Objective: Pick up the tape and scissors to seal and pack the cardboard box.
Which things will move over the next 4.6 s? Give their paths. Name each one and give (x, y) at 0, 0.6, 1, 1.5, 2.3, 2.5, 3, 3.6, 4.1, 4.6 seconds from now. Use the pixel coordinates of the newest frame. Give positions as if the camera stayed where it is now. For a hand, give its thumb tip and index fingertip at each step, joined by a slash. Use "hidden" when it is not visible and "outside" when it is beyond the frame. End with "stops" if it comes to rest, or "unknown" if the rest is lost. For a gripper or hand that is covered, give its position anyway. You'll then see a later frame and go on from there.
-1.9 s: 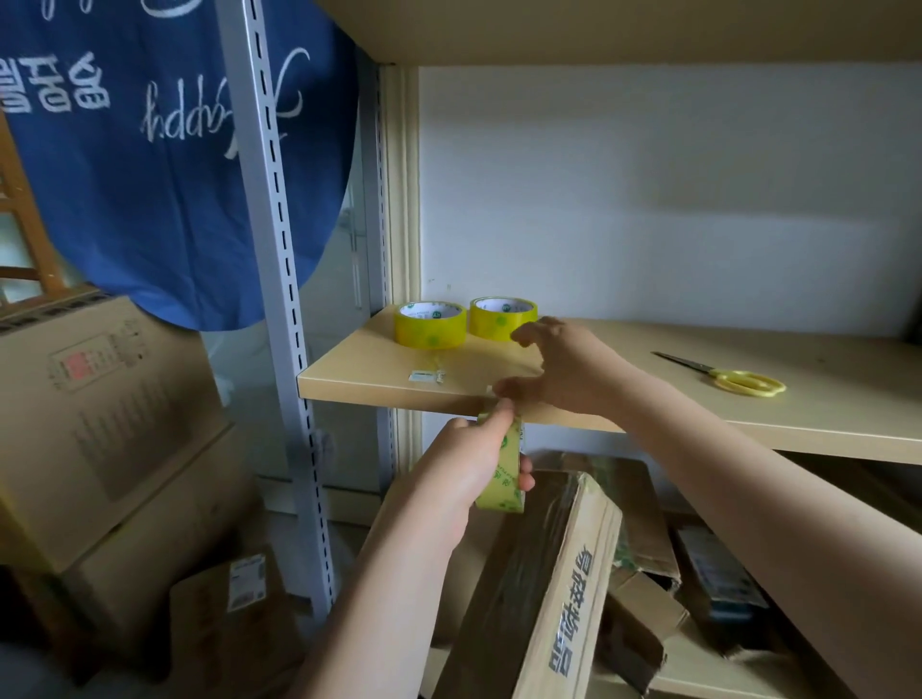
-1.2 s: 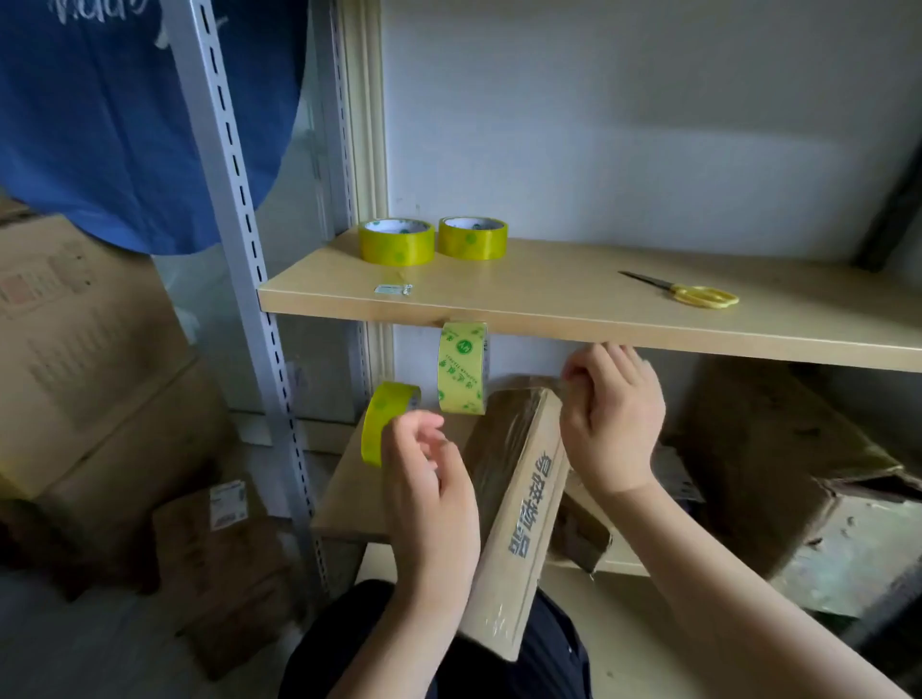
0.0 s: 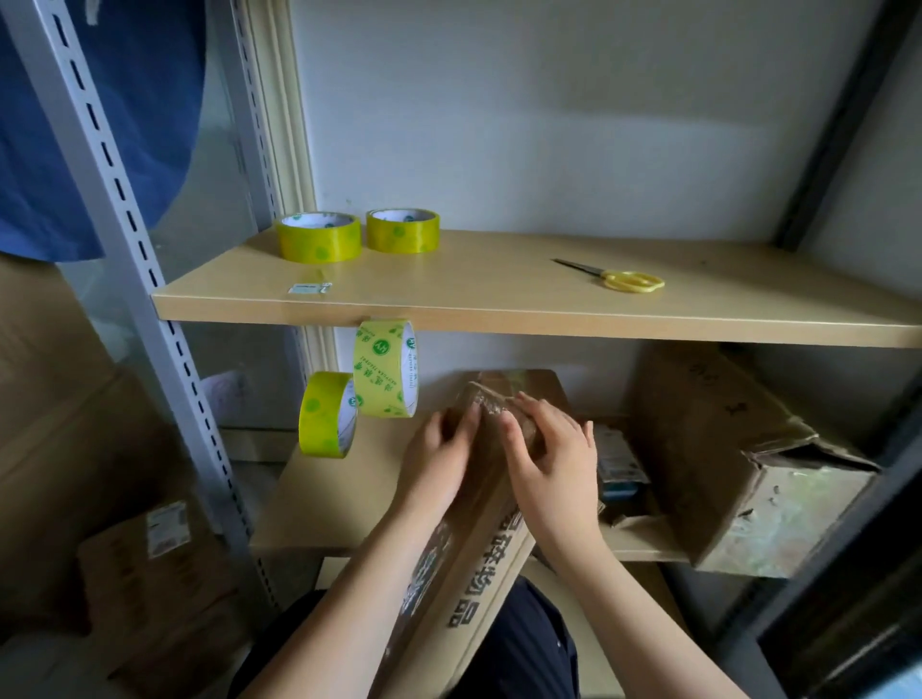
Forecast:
long narrow cardboard box: (468, 548) (532, 570) (526, 575) (511, 605) (471, 533) (450, 538) (411, 517) (414, 559) outside outside
left hand: (477, 403)/(466, 414) (524, 446)/(516, 449) (494, 449)/(500, 450) (490, 450)/(494, 471) (454, 522)/(474, 524) (438, 529)/(469, 536) (402, 482)/(412, 520) (400, 580)/(390, 555) outside outside
right hand: (510, 413)/(505, 406) (524, 452)/(526, 416) (504, 454)/(521, 480) (501, 458)/(501, 472) (575, 488)/(521, 490) (508, 540)/(471, 528) (422, 553)/(429, 539) (418, 534)/(453, 520) outside outside

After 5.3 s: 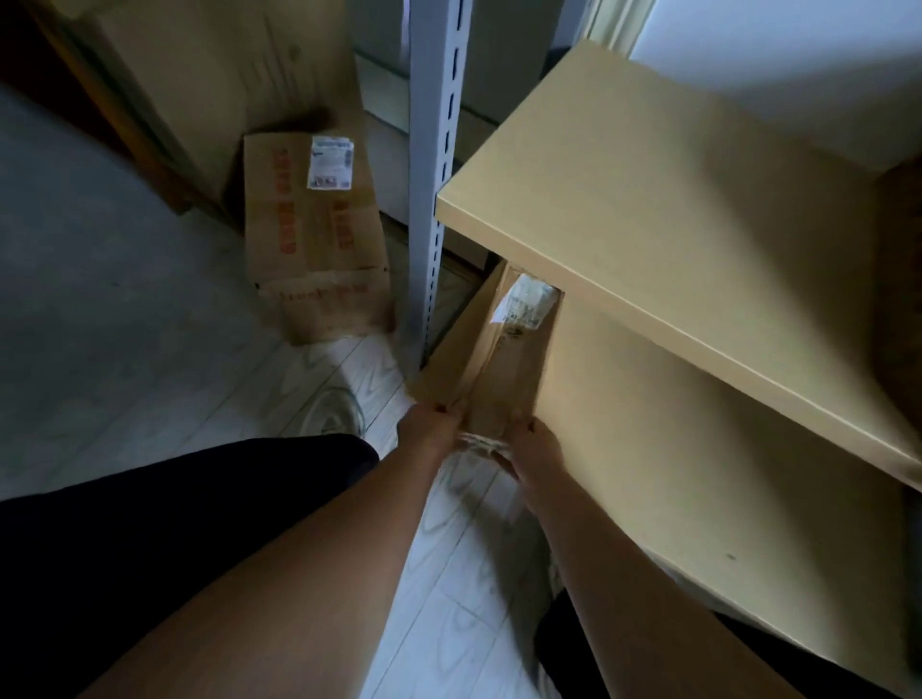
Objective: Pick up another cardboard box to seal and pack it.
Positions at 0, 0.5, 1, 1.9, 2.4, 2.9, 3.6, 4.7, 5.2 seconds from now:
long narrow cardboard box: (504, 357) (492, 336) (548, 363) stops
cardboard box with red and green print: (899, 288) (899, 288) (899, 288) (906, 309) outside outside (790, 495) hidden hidden
left hand: (461, 399)/(455, 419) (445, 372)/(435, 379) (600, 395)/(580, 365) outside outside outside unknown
right hand: (512, 415)/(501, 422) (500, 402)/(521, 393) (838, 536)/(801, 482) outside outside unknown

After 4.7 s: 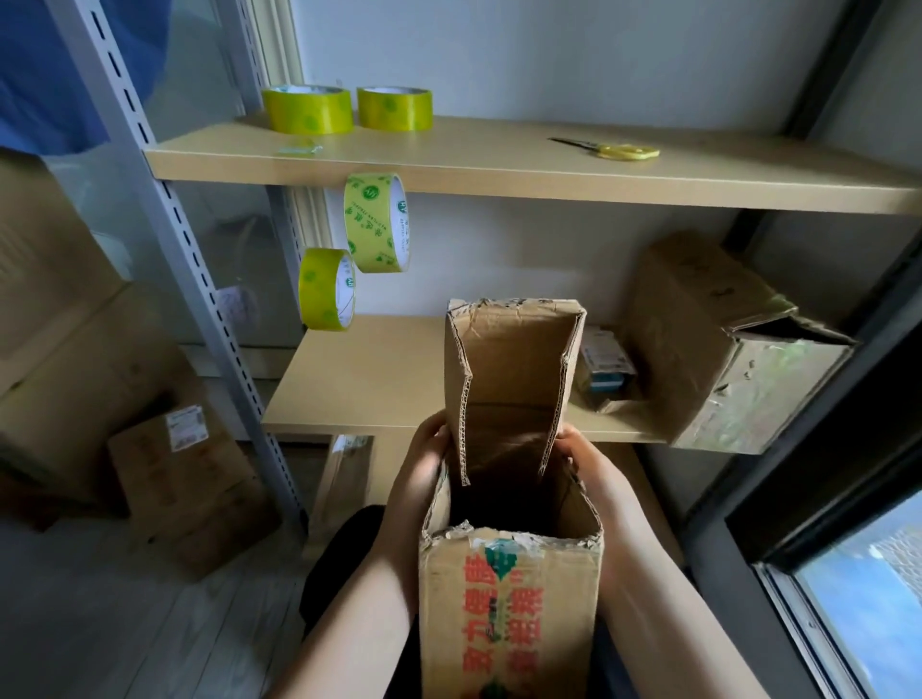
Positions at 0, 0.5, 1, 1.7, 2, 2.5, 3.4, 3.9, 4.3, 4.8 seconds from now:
cardboard box with red and green print: hidden hidden (516, 545) (519, 555) (529, 585) (532, 596) (525, 490) (470, 397) (426, 384) (414, 368)

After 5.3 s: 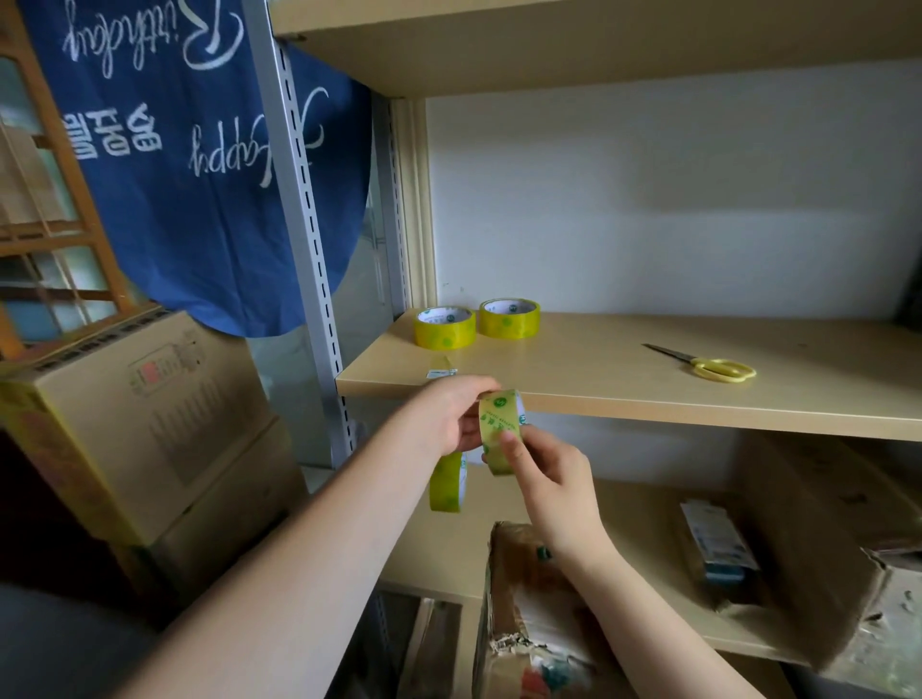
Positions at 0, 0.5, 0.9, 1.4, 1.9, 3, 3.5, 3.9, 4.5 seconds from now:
pale tape roll with green print: (500, 428) (548, 380) (530, 483) (499, 506) (484, 551) (567, 581) (567, 645) outside outside
cardboard box with red and green print: (545, 617) (545, 617) (545, 617) (545, 617) (545, 617) (545, 617) (545, 617) (545, 617) outside
left hand: (501, 395)/(502, 402) (567, 318)/(569, 326) (536, 443)/(547, 439) (509, 484)/(526, 490) (515, 490)/(518, 498) (596, 601)/(603, 552) (626, 679)/(624, 603) outside/(625, 649) (639, 687)/(621, 652)
right hand: (505, 424)/(496, 456) (596, 415)/(579, 395) (605, 434)/(543, 422) (526, 461)/(507, 469) (546, 479)/(532, 470) (625, 556)/(642, 514) (682, 646)/(722, 656) outside (639, 650)/(666, 580)

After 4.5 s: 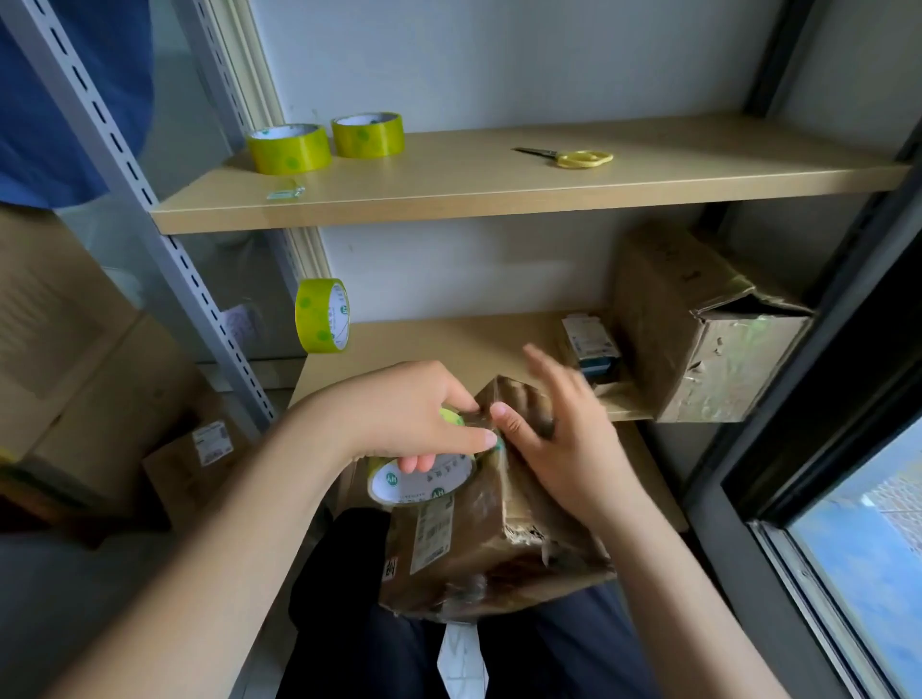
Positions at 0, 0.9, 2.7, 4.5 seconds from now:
pale tape roll with green print: (421, 468) (408, 520) (314, 597) (320, 553)
cardboard box with red and green print: (497, 512) (530, 539) (414, 596) (414, 596)
yellow-handled scissors: (569, 157) (569, 157) (358, 693) (576, 172)
left hand: (495, 430)/(487, 415) (463, 461)/(465, 469) (365, 539)/(354, 564) (331, 489)/(338, 499)
right hand: (494, 402)/(523, 350) (499, 436)/(530, 422) outside (428, 394)/(403, 403)

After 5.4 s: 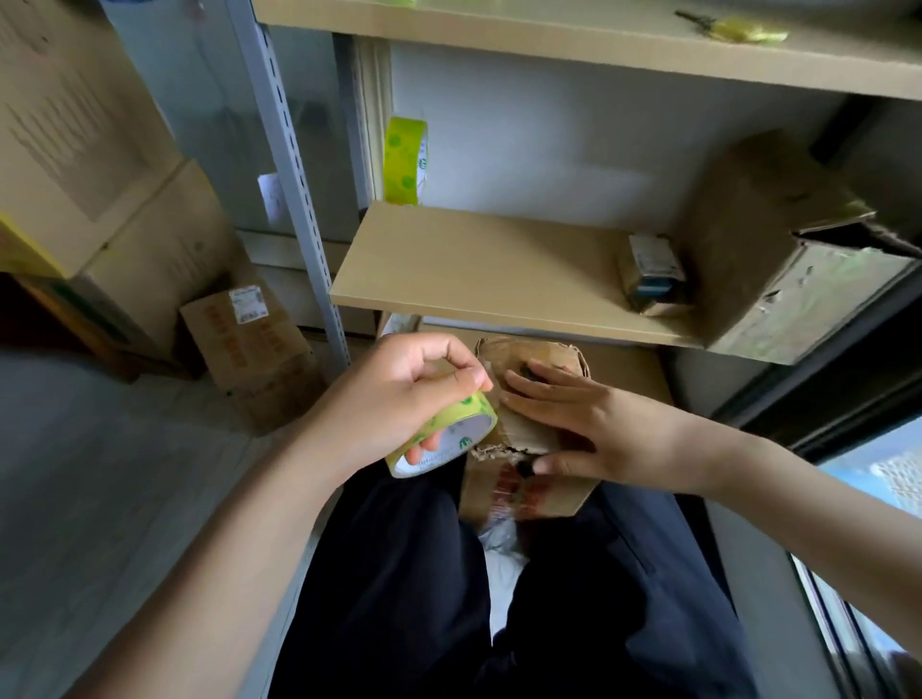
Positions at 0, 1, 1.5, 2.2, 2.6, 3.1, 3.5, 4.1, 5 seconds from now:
pale tape roll with green print: (444, 435) (526, 558) (544, 695) (526, 628) (529, 621) (532, 587) (544, 589) (546, 594) (541, 626)
cardboard box with red and green print: (530, 432) (541, 460) (541, 460) (531, 453) (526, 445) (533, 442) stops
yellow-handled scissors: (732, 29) (732, 29) (732, 29) (732, 29) (732, 29) (732, 29) (724, 22) (743, 42) (657, 596)
left hand: (481, 370)/(483, 393) (561, 492)/(562, 499) (563, 572)/(585, 592) (527, 544)/(545, 567) (534, 539)/(550, 560) (526, 520)/(544, 534) (531, 518)/(546, 534) (535, 520)/(551, 542) (537, 551)/(549, 571)
right hand: (532, 459)/(503, 381) (573, 457)/(573, 465) (601, 401)/(580, 408) (525, 481)/(511, 413) (532, 481)/(515, 428) (870, 56)/(845, 9) (741, 40)/(739, 35) (754, 46)/(794, 34) (657, 649)/(671, 630)

